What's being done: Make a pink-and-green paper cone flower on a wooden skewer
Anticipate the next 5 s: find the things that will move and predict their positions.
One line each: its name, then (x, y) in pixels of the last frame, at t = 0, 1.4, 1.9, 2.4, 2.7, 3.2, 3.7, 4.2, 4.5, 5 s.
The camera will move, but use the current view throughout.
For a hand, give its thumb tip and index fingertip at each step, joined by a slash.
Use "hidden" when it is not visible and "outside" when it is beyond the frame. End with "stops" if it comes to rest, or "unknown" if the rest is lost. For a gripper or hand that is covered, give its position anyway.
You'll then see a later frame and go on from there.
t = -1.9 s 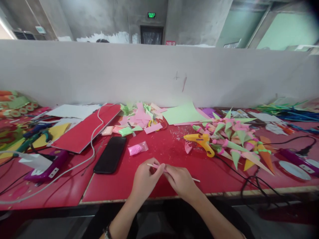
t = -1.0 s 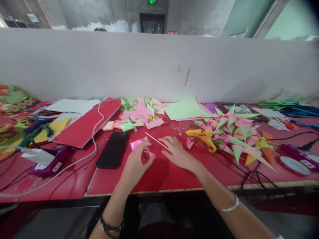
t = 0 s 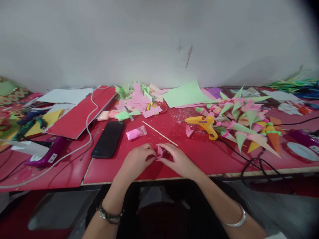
curled pink paper fringe: (159, 153) (158, 150) (157, 150) (157, 152) (160, 153) (165, 156) (164, 149) stops
curled pink paper fringe: (189, 131) (189, 131) (189, 130) (172, 143) (171, 151) (170, 153) (166, 144) stops
left hand: (155, 158)/(156, 159) (149, 154)/(151, 155) (149, 153)/(150, 154) (148, 143)/(151, 137) (163, 153)/(165, 152) (164, 156)/(165, 159) (161, 150)/(163, 151) stops
right hand: (161, 158)/(156, 147) (176, 144)/(172, 143) (193, 137)/(187, 132) (177, 142)/(176, 142) (174, 153)/(174, 152) (171, 152)/(171, 152) (165, 153)/(162, 143) (168, 152)/(163, 142) (167, 154)/(163, 143) (167, 155)/(163, 144)

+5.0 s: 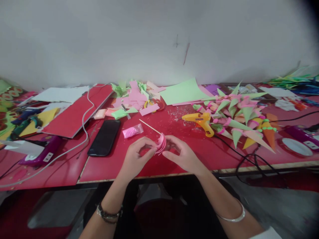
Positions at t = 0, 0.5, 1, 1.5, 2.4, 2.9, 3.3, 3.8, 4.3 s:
curled pink paper fringe: (162, 143) (162, 143) (162, 143) (173, 140) (169, 145) stops
left hand: (156, 148)/(156, 148) (155, 148)/(156, 149) (157, 149)/(157, 149) (148, 143)/(148, 144) (123, 136)/(115, 123) (118, 132)/(107, 121) (142, 145)/(141, 137) (152, 148)/(155, 150) (148, 142)/(154, 139)
right hand: (162, 152)/(159, 141) (169, 144)/(166, 142) (168, 146)/(164, 144) (178, 138)/(178, 139) (174, 143)/(172, 143) (174, 142)/(172, 143) (175, 143)/(173, 143) stops

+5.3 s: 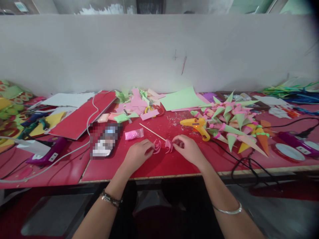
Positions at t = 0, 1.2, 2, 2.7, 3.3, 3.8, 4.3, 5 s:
yellow hot glue gun: (197, 125) (197, 125) (182, 136) (182, 136) (182, 136) (184, 134) (184, 133) (200, 123)
left hand: (151, 150)/(154, 150) (145, 145)/(148, 145) (148, 146)/(151, 146) (147, 146)/(151, 146) (148, 146)/(151, 147) (148, 146)/(152, 146) (148, 145)/(151, 146) (148, 148)/(150, 148)
right hand: (175, 145)/(173, 144) (190, 137)/(200, 128) (184, 147)/(188, 142) (185, 146)/(188, 142) (185, 144)/(188, 142) (187, 143)/(191, 141) (187, 142)/(190, 140) (199, 133)/(201, 129)

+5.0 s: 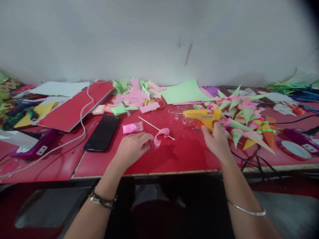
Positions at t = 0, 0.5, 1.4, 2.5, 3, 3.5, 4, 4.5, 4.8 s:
curled pink paper fringe: (157, 141) (152, 145) (155, 146) (155, 146) (153, 145) (150, 143) (151, 144) (155, 147) (155, 147)
curled pink paper fringe: (164, 133) (164, 133) (166, 134) (170, 142) (169, 145) (168, 147) (171, 145) (164, 146) (161, 146)
yellow hot glue gun: (205, 117) (203, 125) stops
left hand: (147, 143)/(150, 142) (146, 147)/(147, 148) (147, 148)/(149, 150) (154, 153)/(149, 151) (150, 152)/(149, 151) (146, 151)/(145, 150) (148, 151)/(146, 151) (151, 155)/(150, 156) (152, 155)/(150, 155)

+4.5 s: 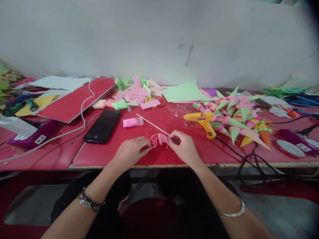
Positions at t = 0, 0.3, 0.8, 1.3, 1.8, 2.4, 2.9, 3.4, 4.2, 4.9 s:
curled pink paper fringe: (154, 140) (154, 140) (155, 142) (154, 144) (156, 144) (155, 146) stops
curled pink paper fringe: (163, 139) (160, 139) (160, 141) (160, 144) (161, 144) (159, 147) stops
right hand: (168, 140)/(169, 143) (166, 141)/(166, 143) (165, 142)/(165, 145) (167, 147)/(166, 147) (164, 141)/(160, 139) (162, 143)/(159, 143) (163, 142)/(161, 146) (162, 143)/(162, 147) (163, 144)/(163, 148) (161, 145)/(156, 144)

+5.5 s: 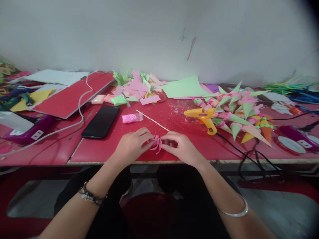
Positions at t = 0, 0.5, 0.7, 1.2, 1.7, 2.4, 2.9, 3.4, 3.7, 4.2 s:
left hand: (155, 141)/(151, 140) (154, 142)/(151, 141) (155, 142)/(151, 142) (155, 143)/(150, 143) (156, 145)/(151, 144) (155, 145)/(150, 145) (156, 143)/(150, 144) (155, 142)/(148, 145) (154, 143)/(146, 147) (153, 143)/(149, 141)
right hand: (161, 145)/(158, 142) (163, 147)/(158, 145) (164, 143)/(159, 142) (162, 143)/(156, 143) (162, 143)/(160, 149) (162, 143)/(160, 147) (162, 143)/(158, 146) (162, 141)/(156, 142) (161, 142)/(155, 145) (160, 141)/(154, 142)

